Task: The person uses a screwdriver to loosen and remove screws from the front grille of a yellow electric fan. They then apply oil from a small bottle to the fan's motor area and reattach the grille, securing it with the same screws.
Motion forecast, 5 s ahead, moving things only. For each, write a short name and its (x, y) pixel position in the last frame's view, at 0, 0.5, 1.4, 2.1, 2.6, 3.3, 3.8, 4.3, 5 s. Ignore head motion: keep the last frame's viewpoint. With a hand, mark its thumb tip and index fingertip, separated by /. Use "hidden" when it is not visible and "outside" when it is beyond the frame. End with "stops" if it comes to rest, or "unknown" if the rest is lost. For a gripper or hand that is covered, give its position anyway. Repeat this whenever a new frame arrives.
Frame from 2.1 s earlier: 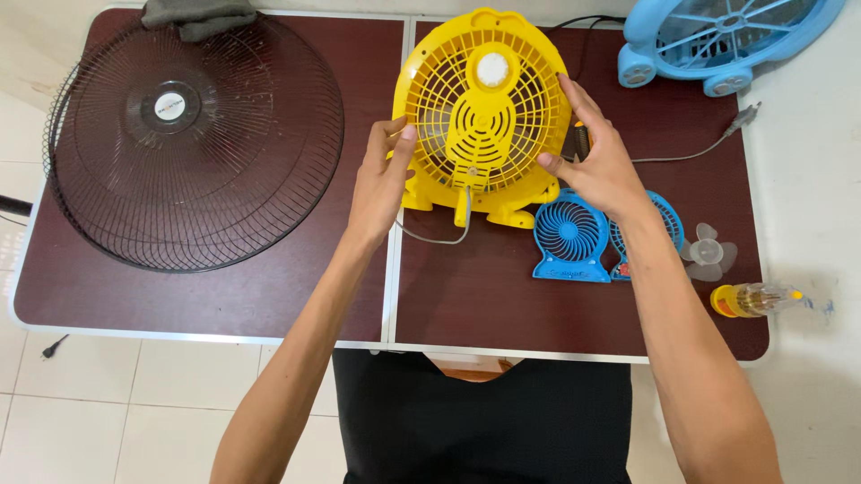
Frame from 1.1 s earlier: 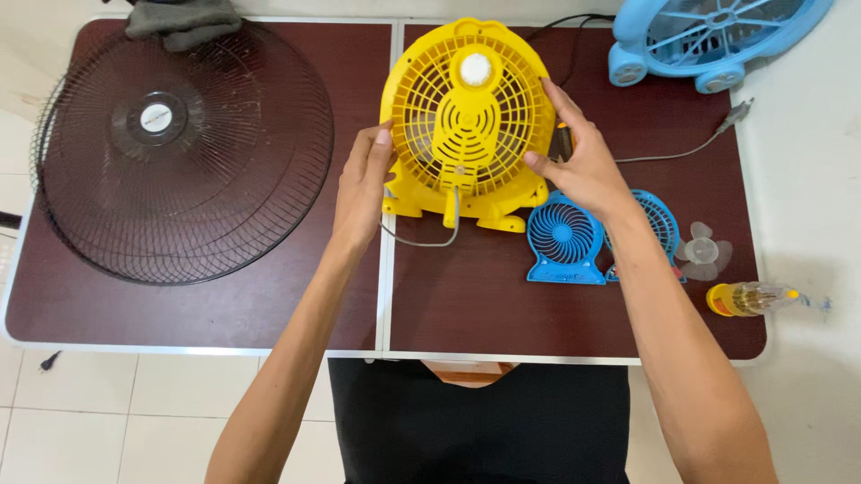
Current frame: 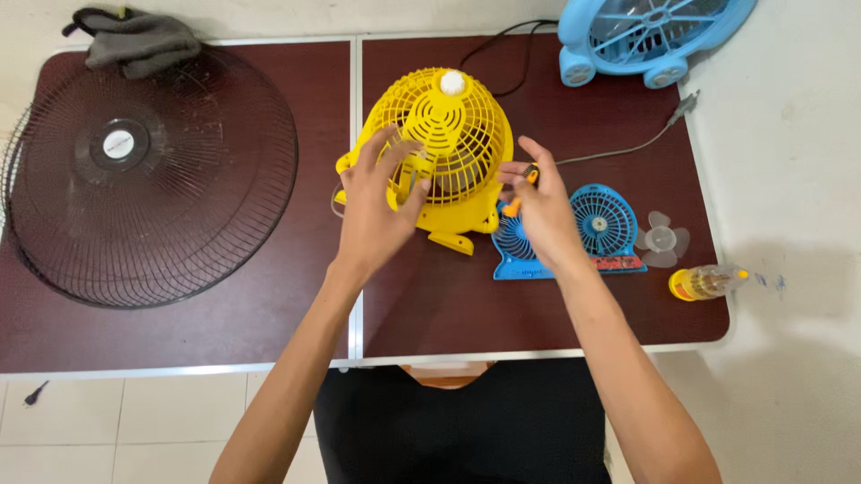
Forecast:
black and orange screwdriver: (522, 190) (471, 224) (461, 237) (460, 240) hidden hidden hidden hidden (455, 231)
left hand: (425, 187)/(416, 145) (434, 225)/(441, 186) (418, 215)/(430, 178) (414, 215)/(428, 179) (415, 215)/(427, 180) stops
right hand: (513, 172)/(518, 135) (463, 213)/(459, 177) (452, 245)/(468, 222) (454, 253)/(450, 218) (454, 243)/(445, 222) (471, 246)/(439, 230) (465, 240)/(448, 214) (454, 235)/(446, 216) (457, 231)/(459, 213)

